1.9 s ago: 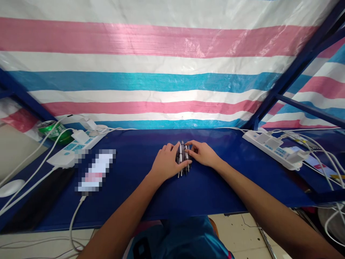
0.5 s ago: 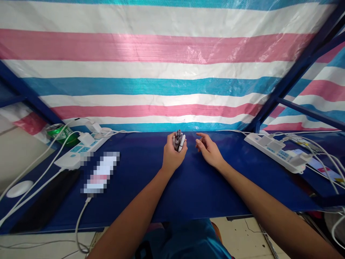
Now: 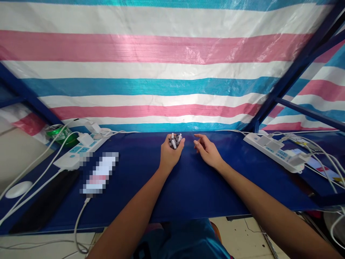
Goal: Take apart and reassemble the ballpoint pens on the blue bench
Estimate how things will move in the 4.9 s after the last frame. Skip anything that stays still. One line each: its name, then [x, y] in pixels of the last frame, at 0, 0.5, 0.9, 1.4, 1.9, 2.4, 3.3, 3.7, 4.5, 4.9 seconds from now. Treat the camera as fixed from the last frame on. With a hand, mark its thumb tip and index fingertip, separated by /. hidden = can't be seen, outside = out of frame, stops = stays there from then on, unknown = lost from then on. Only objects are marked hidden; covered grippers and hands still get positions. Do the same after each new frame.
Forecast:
bunch of ballpoint pens: [175, 141] [156, 141] [150, 143] [153, 143] [172, 152] [182, 156] stops
white pen barrel: hidden hidden hidden hidden hidden hidden [184, 147] [184, 147] [184, 148] [190, 141]
left hand: [185, 140]/[179, 139] [156, 127]/[154, 133] [144, 131]/[146, 135] [148, 129]/[149, 135] [177, 138]/[172, 139] [184, 148]/[174, 138] [175, 132]/[172, 136] [174, 133]/[172, 137] [174, 133]/[171, 137] [176, 132]/[177, 134]
right hand: [195, 143]/[194, 136] [213, 201]/[193, 212] [195, 142]/[190, 139] [199, 129]/[197, 128] [214, 128]/[212, 129] [186, 145]/[185, 139] [182, 135]/[183, 138] [182, 139]/[180, 138] [188, 163]/[177, 136] [192, 132]/[191, 128]

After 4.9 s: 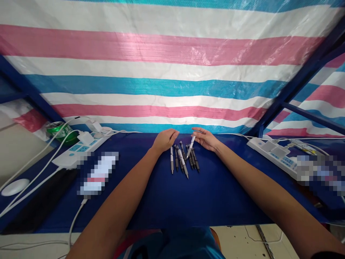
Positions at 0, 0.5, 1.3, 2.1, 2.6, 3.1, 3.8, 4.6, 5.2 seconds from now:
white pen barrel: [192, 143] [186, 136] stops
gray pen grip with refill: [188, 154] [178, 137] stops
right hand: [194, 134]/[193, 130] [191, 136]/[192, 132] [190, 134]/[191, 137] stops

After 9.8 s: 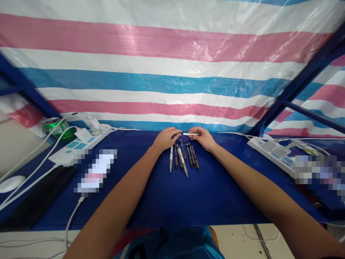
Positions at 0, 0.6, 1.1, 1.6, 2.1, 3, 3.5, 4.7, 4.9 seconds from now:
white pen barrel: [189, 134] [191, 133] [196, 135] hidden hidden [214, 141] stops
gray pen grip with refill: [177, 134] [175, 133] [171, 134] hidden hidden hidden hidden [149, 138] [149, 138]
dark pen barrel: hidden hidden hidden hidden [182, 147] [183, 148] [186, 131] [188, 134] [188, 134]
dark pen grip with refill: hidden hidden hidden hidden [185, 158] [186, 158] [185, 139] [181, 133] [181, 134]
left hand: [180, 135]/[183, 133] [176, 134]/[177, 133] [173, 136]/[171, 136] [175, 136]/[179, 133] [171, 134]/[170, 135] [168, 133]/[169, 134] [181, 132]/[182, 132] [180, 135]/[182, 134] [181, 136]/[183, 134]
right hand: [189, 137]/[191, 132] [190, 136]/[191, 130] [196, 137]/[194, 134] [196, 135]/[197, 135] [201, 133]/[205, 135] [188, 166]/[177, 141] [184, 144]/[186, 122] [188, 135]/[186, 136] [188, 136]/[187, 137]

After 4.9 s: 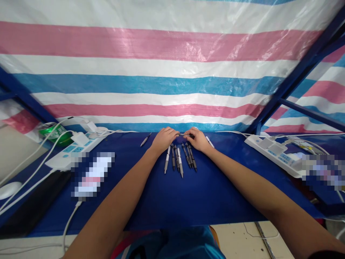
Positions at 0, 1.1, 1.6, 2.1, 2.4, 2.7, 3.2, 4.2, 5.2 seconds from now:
dark pen barrel: [185, 135] [185, 134] [187, 135] [185, 134] [187, 135] [185, 134] [186, 135] [203, 129] [213, 141]
left hand: [178, 137]/[180, 135] [178, 136]/[180, 133] [178, 136]/[180, 134] [177, 136]/[180, 134] [179, 138]/[181, 134] [178, 137]/[181, 134] [178, 137]/[181, 134] [168, 135]/[173, 127] [161, 134]/[160, 131]
right hand: [185, 137]/[184, 137] [184, 137]/[183, 138] [184, 137]/[185, 137] [185, 137]/[182, 137] [187, 137]/[186, 137] [185, 135]/[183, 135] [185, 137]/[182, 135] [202, 130]/[201, 131] [203, 137]/[208, 136]

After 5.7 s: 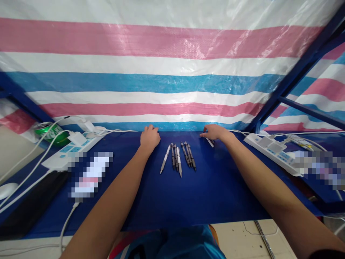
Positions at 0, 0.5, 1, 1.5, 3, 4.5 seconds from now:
left hand: [157, 133]/[159, 131] [157, 133]/[158, 131] [159, 130]/[156, 129] [166, 130]/[163, 128] [176, 129]/[179, 135] [177, 129]/[179, 135]
right hand: [201, 137]/[205, 134] [200, 133]/[203, 129] [184, 175]/[172, 143] [180, 183]/[168, 147] [173, 173]/[177, 158] [176, 153]/[174, 150]

